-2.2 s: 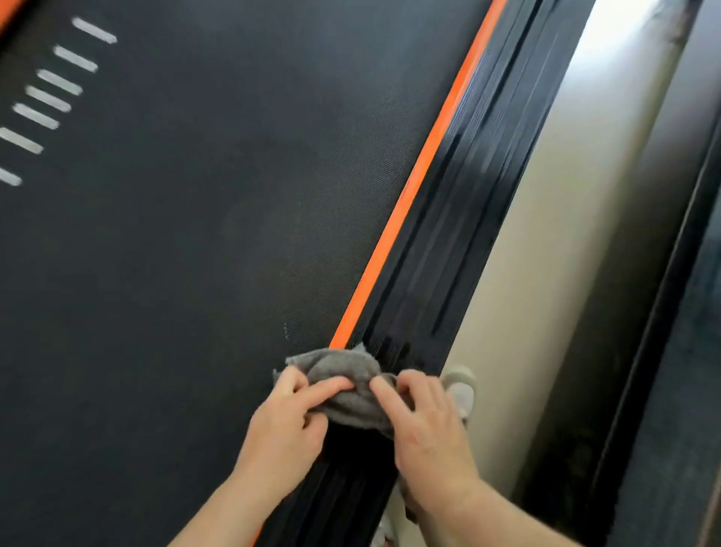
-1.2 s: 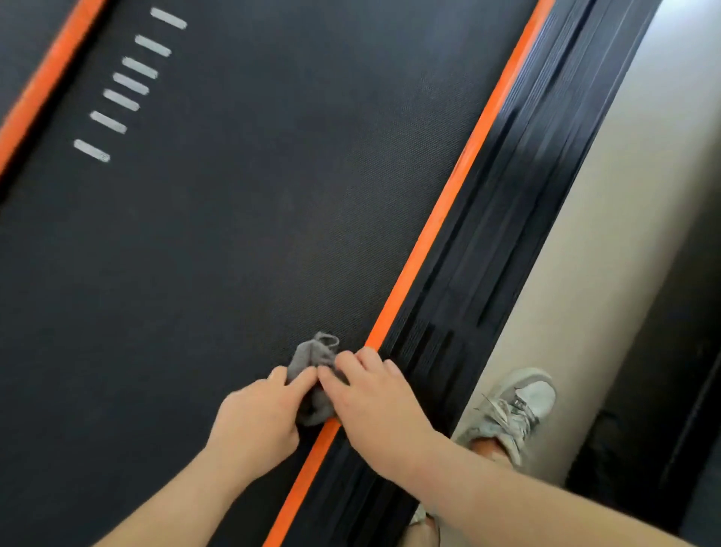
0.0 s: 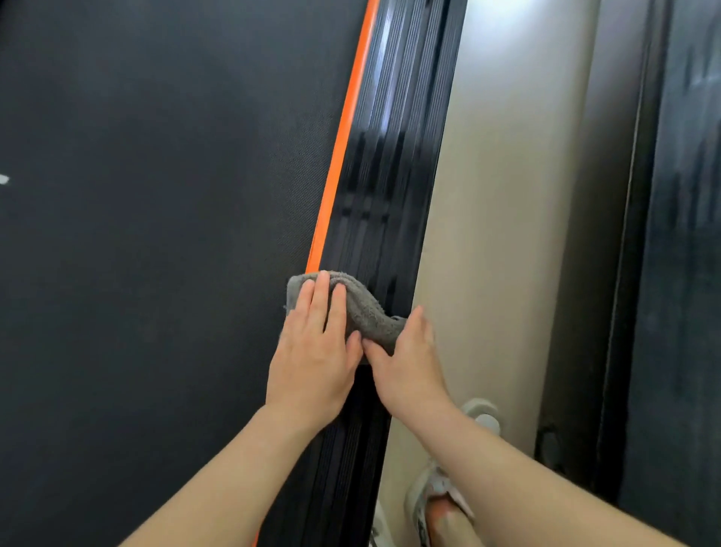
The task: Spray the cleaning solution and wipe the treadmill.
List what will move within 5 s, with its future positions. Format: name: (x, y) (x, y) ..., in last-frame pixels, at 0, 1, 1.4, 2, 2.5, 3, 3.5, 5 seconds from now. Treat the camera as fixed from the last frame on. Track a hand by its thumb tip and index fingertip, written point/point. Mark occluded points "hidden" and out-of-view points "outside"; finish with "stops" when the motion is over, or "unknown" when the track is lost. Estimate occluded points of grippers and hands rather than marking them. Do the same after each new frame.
grey cleaning cloth: (347, 310) (408, 10) outside outside outside outside outside outside
left hand: (352, 336)/(334, 298) outside outside outside outside outside outside outside
right hand: (365, 338)/(412, 306) (434, 10)/(464, 8) outside outside outside outside outside outside

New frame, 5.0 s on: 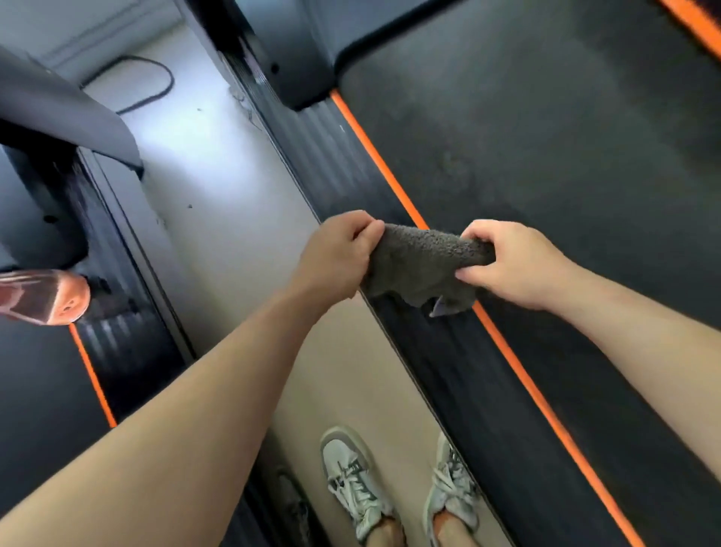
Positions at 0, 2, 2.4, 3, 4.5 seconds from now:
grey cleaning cloth: (422, 266) hidden (467, 236) (467, 236) (539, 203)
clear pink spray bottle with orange trigger: (28, 297) (38, 288) (210, 268) (509, 291) (628, 331)
right hand: (448, 276)/(455, 263) outside (106, 262)/(102, 219) (584, 173)/(560, 184) outside

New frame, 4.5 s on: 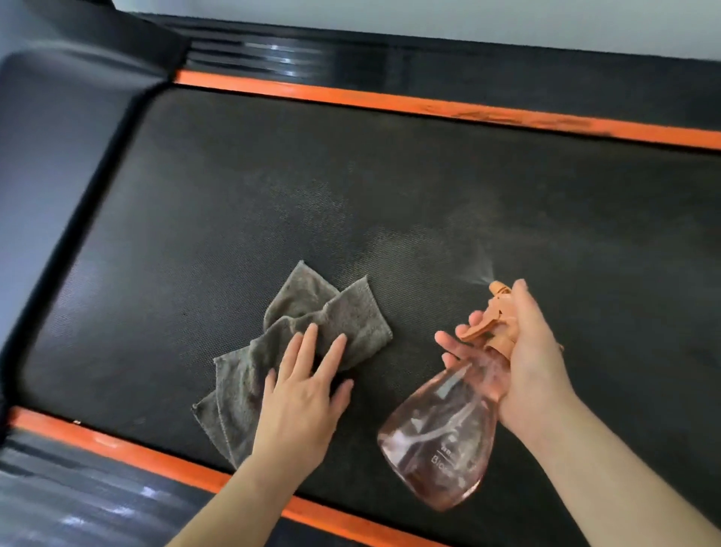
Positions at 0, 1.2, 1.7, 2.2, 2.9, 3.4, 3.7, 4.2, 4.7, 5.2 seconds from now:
grey cleaning cloth: (291, 355) (251, 417) (198, 446) (195, 453) (234, 467) outside outside (284, 457) (194, 515) (182, 523)
clear pink spray bottle with orange trigger: (460, 412) (313, 537) (229, 499) (225, 519) outside outside outside outside stops
left hand: (350, 381)/(341, 336) (279, 494)/(288, 441) (267, 493)/(270, 443) (252, 493)/(266, 464) (265, 461)/(269, 415) outside outside/(193, 531) outside (152, 520)/(170, 469) (117, 438)/(105, 487)
right hand: (517, 272)/(470, 311) (353, 374)/(311, 416) (167, 335)/(167, 396) (124, 365)/(149, 393) outside outside outside/(110, 506) (259, 490)/(245, 436) (220, 468)/(204, 477) (247, 498)/(250, 494)

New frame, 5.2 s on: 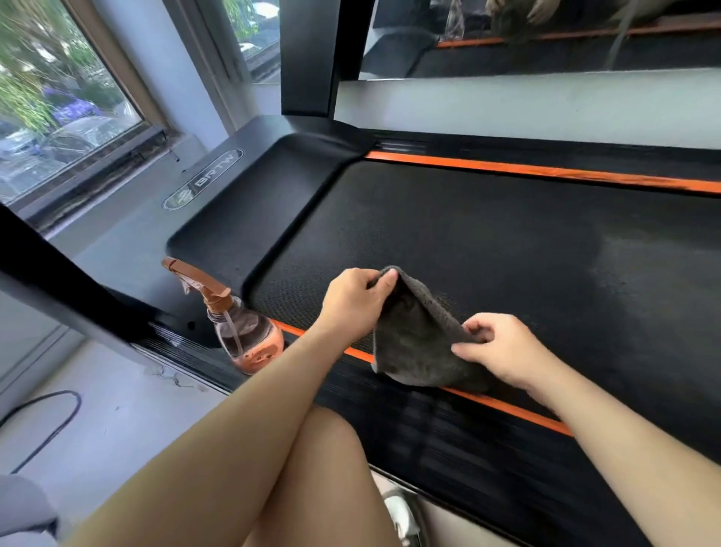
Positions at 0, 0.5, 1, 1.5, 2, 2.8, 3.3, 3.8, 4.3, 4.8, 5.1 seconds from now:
grey cleaning cloth: (419, 335) (448, 317) (440, 334) (433, 332) (439, 256) (423, 333) (388, 323) (375, 323) (359, 312) (311, 300) (337, 260)
left hand: (390, 271)/(375, 302) (359, 335)/(393, 336) (402, 324)/(411, 311) (400, 327)/(403, 298) (378, 243)/(385, 221) (383, 301)/(387, 299) (352, 318)/(353, 294) (352, 312)/(351, 290) (352, 310)/(335, 304) (283, 283)/(260, 295) (328, 244)/(311, 244)
right hand: (450, 347)/(456, 340) (495, 341)/(485, 330) (487, 362)/(493, 326) (506, 285)/(495, 287) (554, 210)/(550, 208) (430, 321)/(418, 289) (437, 294)/(433, 265) (412, 317)/(372, 298) (360, 307)/(353, 299) (298, 284)/(288, 280) (335, 245)/(334, 235)

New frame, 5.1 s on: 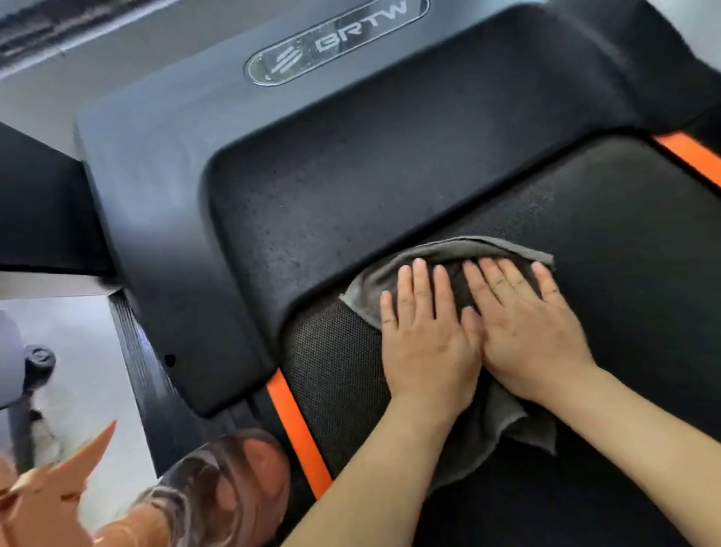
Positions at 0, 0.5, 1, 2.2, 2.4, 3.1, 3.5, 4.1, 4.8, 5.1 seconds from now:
grey cleaning cloth: (462, 338) (409, 330) (411, 322) (600, 229) (587, 217) (571, 294) (622, 358) outside outside (660, 501)
left hand: (465, 310)/(436, 276) (369, 351)/(348, 321) (396, 354)/(389, 305) (573, 243)/(565, 195) (551, 249)/(537, 196) (563, 295)/(564, 251) (668, 329)/(671, 283) (613, 367)/(647, 325) (701, 426)/outside (665, 476)/(667, 411)
right hand: (475, 312)/(484, 277) (380, 324)/(385, 293) (374, 345)/(363, 306) (585, 200)/(608, 170) (561, 202)/(559, 169) (590, 314)/(586, 271) (533, 372)/(541, 322) (656, 398)/(678, 359) (625, 480)/(625, 424) (701, 543)/(676, 468)

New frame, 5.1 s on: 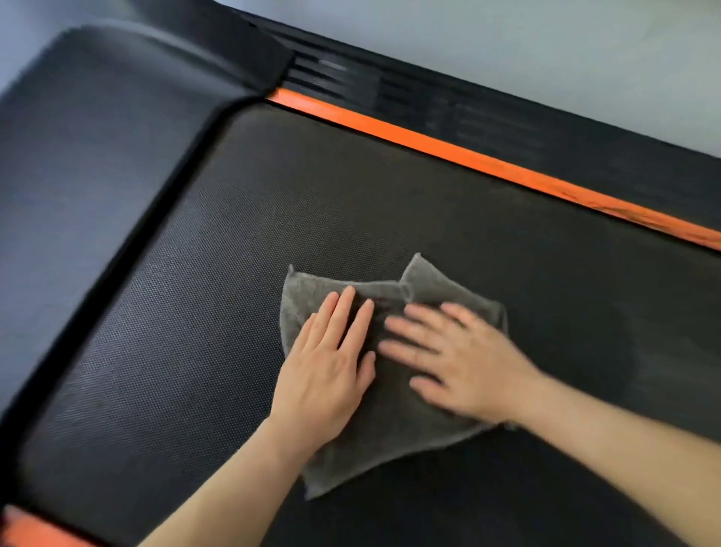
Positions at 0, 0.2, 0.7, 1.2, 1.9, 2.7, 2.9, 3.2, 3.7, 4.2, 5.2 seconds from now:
grey cleaning cloth: (385, 367) (400, 301) (360, 405) (345, 419) (421, 452) (347, 420) (263, 396) (87, 291) (270, 420) (184, 428) outside
left hand: (372, 351)/(363, 304) (379, 288)/(362, 247) (340, 381)/(314, 337) (292, 415)/(284, 360) (394, 474)/(383, 407) (221, 393)/(212, 392) (85, 371)/(49, 362) outside outside/(279, 509) (171, 453)/(126, 440) (34, 443)/outside
right hand: (419, 373)/(394, 334) (406, 296)/(401, 256) (365, 418)/(352, 364) (326, 483)/(317, 419) (425, 484)/(400, 435) (360, 331)/(358, 327) (306, 279)/(305, 272) (292, 254)/(250, 233) (398, 381)/(379, 374) (169, 425)/(164, 376) outside

